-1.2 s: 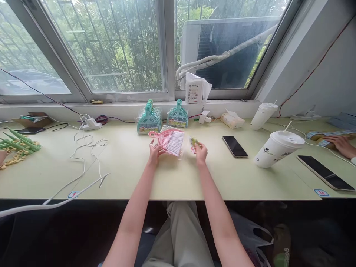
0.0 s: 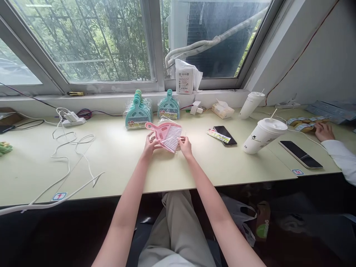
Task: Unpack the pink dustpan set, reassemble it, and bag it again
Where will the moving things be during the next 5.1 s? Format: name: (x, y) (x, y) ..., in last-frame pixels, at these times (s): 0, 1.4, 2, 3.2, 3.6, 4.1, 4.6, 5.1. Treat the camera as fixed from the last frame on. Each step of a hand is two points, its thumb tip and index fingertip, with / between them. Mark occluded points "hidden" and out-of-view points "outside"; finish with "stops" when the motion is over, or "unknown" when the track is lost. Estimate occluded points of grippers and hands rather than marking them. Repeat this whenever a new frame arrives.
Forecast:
pink dustpan: (167, 134) (174, 136) (167, 138) (162, 143) (164, 146) (164, 146) (161, 145) (175, 145)
pink brush with white bristles: (167, 136) (174, 137) (168, 139) (188, 143) (192, 144) (190, 145) (194, 147) (190, 139)
clear plastic bag: (166, 133) (116, 143) stops
left hand: (160, 140)/(154, 132) (140, 145)/(136, 141) (160, 138)/(160, 135) (151, 138)/(155, 137) (147, 137)/(152, 137) (147, 137)/(148, 137) (150, 140)/(149, 143) (166, 145)/(163, 149)
right hand: (178, 138)/(180, 137) (180, 140)/(182, 140) (176, 142)/(178, 139) (192, 136)/(191, 138) (201, 133)/(198, 133) (192, 138)/(192, 137) (194, 143)/(193, 142) (190, 139)/(190, 137)

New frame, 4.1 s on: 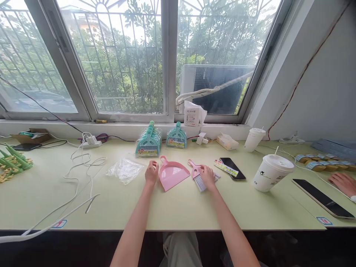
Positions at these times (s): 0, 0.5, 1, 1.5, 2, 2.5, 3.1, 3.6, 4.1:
pink dustpan: (172, 174) (170, 172) (184, 173) (193, 183) (194, 185) (192, 185) (190, 178) (191, 172) (191, 172)
pink brush with white bristles: (198, 175) (202, 177) (199, 169) (195, 175) (194, 181) (192, 182) (190, 177) (190, 170) (190, 171)
left hand: (158, 164)/(158, 163) (160, 166)/(158, 170) (175, 173)/(171, 176) (176, 175)/(179, 166) (177, 176)/(182, 174) (177, 177)/(181, 175) (173, 175)/(177, 174) (175, 168)/(179, 168) (176, 167)/(179, 168)
right hand: (201, 168)/(200, 166) (203, 173)/(202, 171) (198, 168)/(199, 167) (192, 175)/(191, 172) (191, 179)/(190, 174) (187, 177)/(185, 172) (185, 174)/(183, 170) (187, 168)/(185, 164) (186, 168)/(186, 165)

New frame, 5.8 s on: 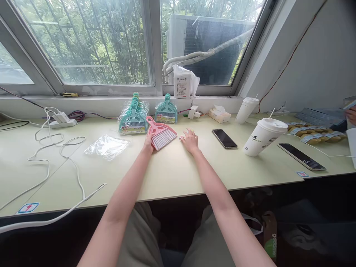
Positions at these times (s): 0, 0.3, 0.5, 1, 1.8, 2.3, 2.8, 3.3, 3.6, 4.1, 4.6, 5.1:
pink dustpan: (161, 134) (161, 134) (162, 134) (160, 133) (169, 128) (175, 131) (178, 130) (177, 131) (171, 131) (172, 137) (173, 131) (173, 128)
pink brush with white bristles: (161, 135) (161, 135) (162, 135) (160, 133) (169, 130) (175, 131) (178, 130) (177, 131) (171, 132) (173, 137) (174, 130) (174, 128)
colorful paper label: (186, 136) (185, 135) (186, 129) (167, 138) (174, 136) (178, 134) (181, 134) (180, 135) (177, 135) (178, 138) (178, 133) (179, 130)
clear plastic bag: (107, 147) (107, 147) (107, 147) (107, 147) (107, 147) (103, 149) (99, 147) (133, 122) (141, 135) (146, 129) (152, 120) (163, 119)
left hand: (156, 132)/(154, 127) (158, 134)/(154, 129) (160, 134)/(155, 129) (162, 137)/(155, 133) (168, 134)/(164, 126) (123, 138)/(124, 133) (116, 144)/(117, 142) (132, 134)/(141, 128) (151, 142)/(157, 141) (144, 138)/(151, 130) (156, 132)/(152, 120) (155, 130)/(153, 124)
right hand: (182, 138)/(183, 133) (183, 137)/(183, 135) (184, 130)/(184, 127) (163, 142)/(164, 136) (175, 135)/(176, 134) (178, 135)/(180, 135) (180, 136)/(183, 134) (181, 136)/(182, 133) (177, 134)/(178, 131) (180, 138)/(179, 135) (178, 134)/(180, 132) (179, 132)/(181, 130)

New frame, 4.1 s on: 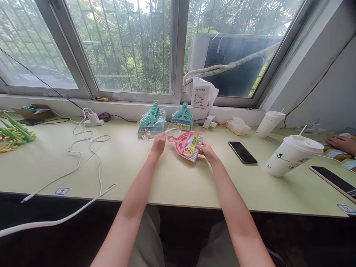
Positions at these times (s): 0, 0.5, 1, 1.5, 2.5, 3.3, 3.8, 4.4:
pink dustpan: (187, 144) (189, 138) (190, 135) (186, 136) (191, 131) (190, 132) (190, 131) (179, 135)
pink brush with white bristles: (188, 144) (189, 138) (190, 135) (187, 137) (191, 132) (191, 133) (191, 133) (179, 134)
colorful paper label: (194, 145) (194, 141) (196, 138) (192, 139) (195, 138) (194, 139) (194, 139) (182, 140)
clear plastic bag: (163, 133) (171, 126) (180, 125) (183, 128) (189, 129) (190, 131) (190, 131) (181, 139)
left hand: (160, 142)/(168, 134) (172, 137)/(170, 126) (172, 135)/(170, 129) (174, 135)/(173, 129) (188, 143)/(182, 133) (183, 139)/(182, 134) (186, 141)/(186, 139) (173, 140)/(176, 136)
right hand: (195, 146)/(194, 143) (194, 142)/(195, 140) (195, 140)/(197, 137) (192, 140)/(193, 138) (195, 139)/(197, 137) (195, 140)/(196, 137) (195, 140)/(197, 138) (203, 141)/(201, 133)

